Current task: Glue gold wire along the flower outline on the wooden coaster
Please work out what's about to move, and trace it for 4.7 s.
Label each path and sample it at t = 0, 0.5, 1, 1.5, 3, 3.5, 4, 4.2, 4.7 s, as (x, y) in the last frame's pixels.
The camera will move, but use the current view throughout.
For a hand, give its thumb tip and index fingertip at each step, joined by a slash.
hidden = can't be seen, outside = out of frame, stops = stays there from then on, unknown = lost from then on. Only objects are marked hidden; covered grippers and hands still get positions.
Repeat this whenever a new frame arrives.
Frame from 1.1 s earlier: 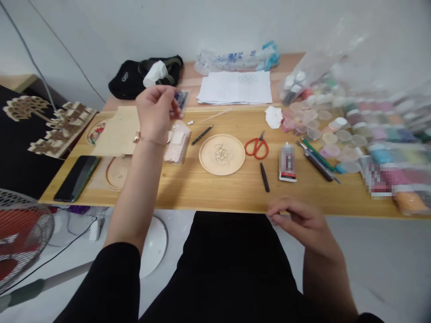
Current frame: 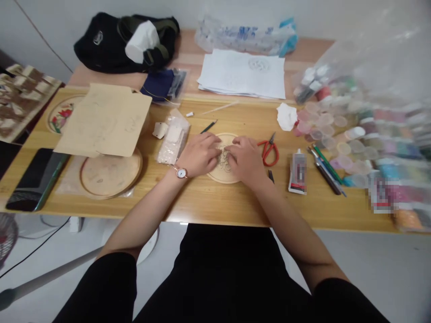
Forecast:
left hand: (217, 156)/(221, 155) (216, 154)/(221, 154) (219, 155)/(224, 154) (221, 154)/(224, 153) (217, 146)/(220, 140) (223, 148)/(218, 134) (224, 150)/(220, 133) stops
right hand: (231, 155)/(225, 153) (230, 156)/(225, 153) (231, 156)/(224, 152) (231, 155)/(224, 153) (237, 152)/(232, 147) (242, 150)/(239, 142) (241, 151)/(239, 145) stops

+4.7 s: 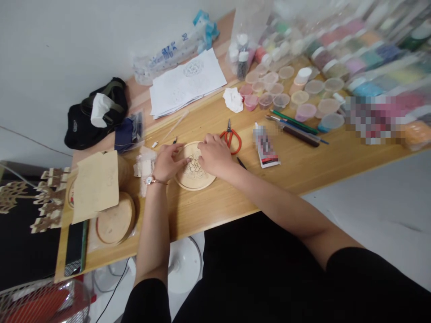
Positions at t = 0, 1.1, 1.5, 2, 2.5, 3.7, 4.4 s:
round wooden coaster with flower outline: (195, 166) (201, 185) stops
thin gold wire: hidden (195, 161) (195, 163) (199, 174) stops
left hand: (189, 160)/(184, 145) (196, 179)/(199, 159) stops
right hand: (199, 155)/(199, 150) (200, 159)/(198, 159) (199, 166)/(197, 160) (198, 176)/(193, 160) stops

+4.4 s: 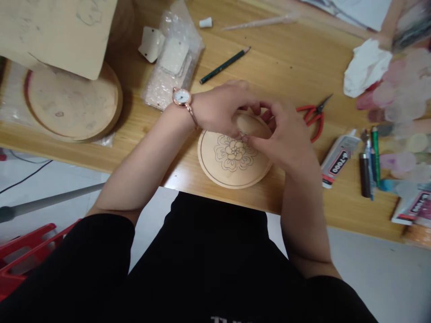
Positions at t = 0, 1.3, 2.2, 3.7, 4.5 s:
thin gold wire: (242, 135) (248, 125) (249, 125) (249, 126) (249, 129)
left hand: (239, 138)/(255, 117) (240, 137)/(258, 116) (240, 138)/(258, 115) (239, 138)/(259, 115) (220, 67)/(217, 64)
right hand: (243, 137)/(251, 109) (255, 124)/(256, 107) (259, 125)/(256, 109) (258, 125)/(255, 110) (257, 113)/(260, 107)

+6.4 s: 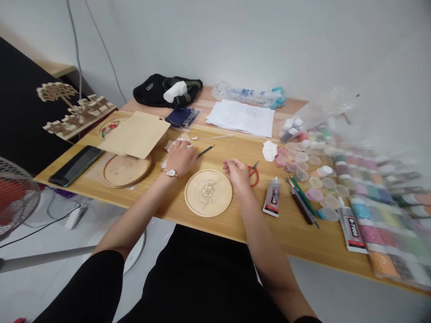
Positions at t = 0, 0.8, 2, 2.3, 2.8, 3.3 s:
thin gold wire: (221, 165) (221, 164) (170, 203) (163, 204) (151, 205) (187, 193)
left hand: (196, 156)/(195, 154) (208, 136)/(206, 129) (157, 214)/(166, 206) (150, 214)/(156, 211) (142, 208)/(146, 205) (178, 203)/(184, 197)

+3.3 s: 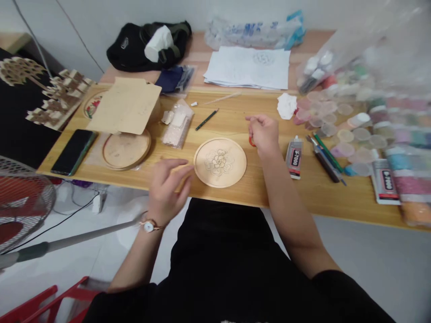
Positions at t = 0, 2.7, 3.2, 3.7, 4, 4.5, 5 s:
thin gold wire: (197, 164) (162, 154) (171, 159) (180, 163) (185, 165) (198, 151) (198, 157)
left hand: (189, 176)/(195, 168) (155, 164)/(153, 158) unknown
right hand: (250, 118)/(244, 119) (277, 104)/(274, 107) (279, 105)/(275, 107) (275, 107)/(273, 109) (262, 107)/(264, 103) (203, 155)/(199, 156) (202, 157)/(201, 160)

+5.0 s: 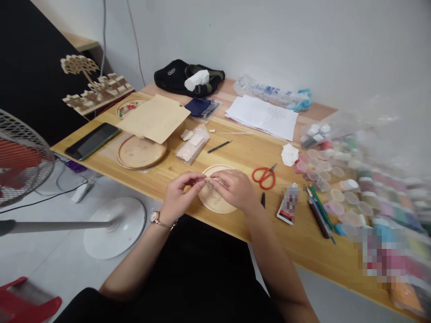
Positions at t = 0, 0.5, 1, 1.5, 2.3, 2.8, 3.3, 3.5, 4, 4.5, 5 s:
round wooden coaster with flower outline: (219, 189) (219, 189) (219, 189) (219, 189) (206, 196) stops
thin gold wire: (207, 179) (207, 182) (207, 179) (223, 171) (212, 185) (224, 186) (228, 182) (229, 183) (226, 186) (231, 184) (228, 185)
left hand: (204, 182)/(205, 178) (204, 184)/(207, 182) (203, 181)/(205, 179) (197, 189)/(205, 179) (188, 184)/(193, 177) (221, 189)/(223, 189) (227, 184)/(227, 185) (229, 183)/(225, 187) (230, 187)/(221, 194) (230, 185)/(230, 186) (224, 187)/(226, 189)
right hand: (210, 180)/(208, 182) (207, 183)/(206, 186) (210, 183)/(203, 185) (241, 164)/(236, 161) (225, 189)/(222, 190) (225, 191)/(222, 191) (225, 186)/(225, 185) (226, 187)/(225, 187) (226, 190)/(221, 187) (235, 186)/(229, 187) (231, 188)/(227, 189)

